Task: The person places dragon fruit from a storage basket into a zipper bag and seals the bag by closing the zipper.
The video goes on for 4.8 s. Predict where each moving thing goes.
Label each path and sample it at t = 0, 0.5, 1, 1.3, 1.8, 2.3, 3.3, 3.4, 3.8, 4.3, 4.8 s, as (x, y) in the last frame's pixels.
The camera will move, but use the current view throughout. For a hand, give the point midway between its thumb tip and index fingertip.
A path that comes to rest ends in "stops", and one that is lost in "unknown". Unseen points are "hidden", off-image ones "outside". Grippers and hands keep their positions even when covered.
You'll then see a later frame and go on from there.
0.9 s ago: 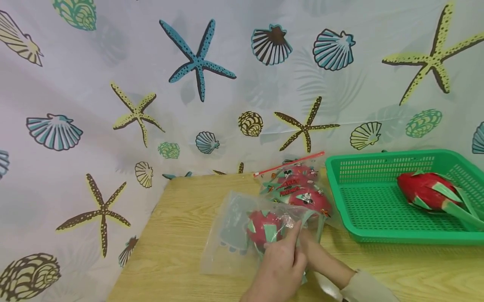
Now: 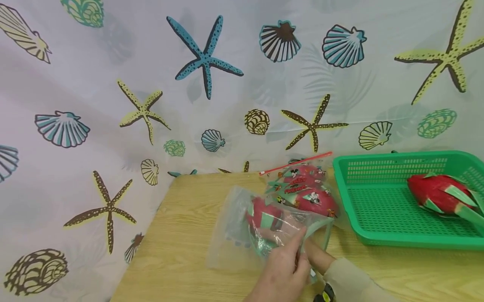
red dragon fruit: (440, 195) (440, 195) (440, 195) (440, 195) (440, 195) (440, 195) (440, 195) (440, 195) (438, 191) (432, 187) (431, 186)
left hand: (306, 234) (303, 229) (300, 225) (301, 227) (305, 238) (297, 208) (297, 207) (297, 208) (297, 210) stops

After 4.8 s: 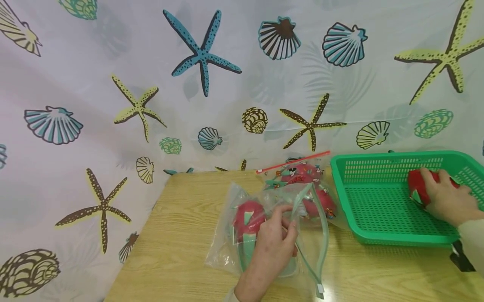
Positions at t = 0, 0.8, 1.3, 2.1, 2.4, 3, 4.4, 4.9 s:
red dragon fruit: (432, 188) (414, 183) (408, 180) (399, 182) (392, 185) (366, 204) (307, 225) (285, 216)
left hand: (295, 212) (295, 212) (295, 212) (295, 213) (296, 213) (297, 213) (306, 219) (305, 217)
right hand: (418, 186) (408, 178) (400, 175) (393, 175) (385, 177) (363, 189) (311, 211) (298, 207)

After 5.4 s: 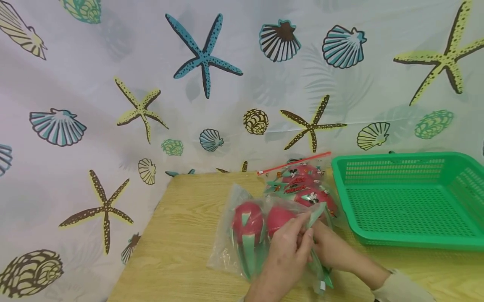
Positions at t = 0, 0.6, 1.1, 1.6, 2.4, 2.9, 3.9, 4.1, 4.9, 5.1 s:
clear zipper bag with green seal: (268, 237) (269, 236) (271, 240) (273, 240) (271, 237) (268, 227) (259, 199) (254, 197) (266, 199) (268, 201)
red dragon fruit: (247, 221) (247, 221) (247, 221) (247, 221) (247, 221) (245, 217) (238, 203) (236, 202) hidden hidden
red dragon fruit: (287, 222) (286, 230) (286, 230) (286, 230) (286, 230) (280, 227) (267, 207) (266, 207) (277, 215) (280, 217)
left hand: (310, 217) (302, 211) (314, 250) (321, 284) (308, 273) (268, 247) (207, 181) (201, 173) (220, 173) (227, 173)

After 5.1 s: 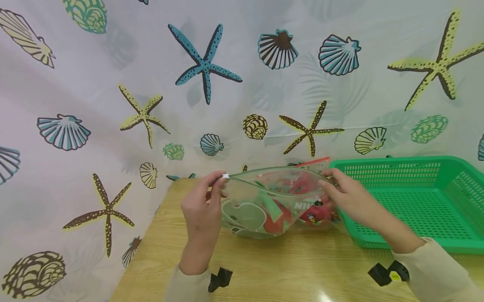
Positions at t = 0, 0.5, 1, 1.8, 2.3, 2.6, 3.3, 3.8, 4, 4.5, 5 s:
clear zipper bag with green seal: (266, 203) (275, 210) (278, 215) (278, 218) (274, 218) (270, 215) (264, 211) (262, 211) (261, 213) (259, 213) (257, 211)
red dragon fruit: (277, 217) (280, 221) (282, 225) (282, 226) (282, 224) (279, 223) (273, 221) (270, 222) stops
left hand: (227, 176) (247, 181) (262, 191) (261, 193) (252, 192) (240, 188) (216, 185) (213, 183) (214, 183) (212, 182) (214, 186)
right hand: (315, 177) (290, 181) (267, 191) (272, 195) (283, 197) (294, 195) (320, 190) (314, 194) (307, 200) (278, 223) (271, 226)

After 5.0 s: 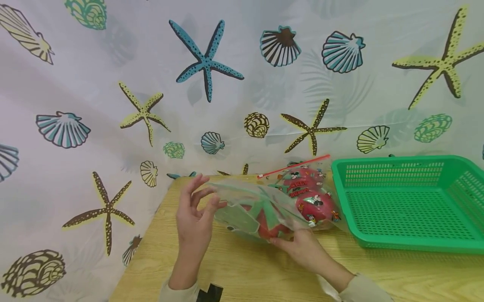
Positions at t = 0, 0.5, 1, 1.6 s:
clear zipper bag with green seal: (259, 211) (255, 210) (248, 203) (255, 192)
red dragon fruit: (270, 222) (266, 217) (263, 206) (264, 191)
left hand: (215, 185) (232, 210) (223, 196) (248, 199)
right hand: (272, 226) (271, 217) (274, 195) (281, 186)

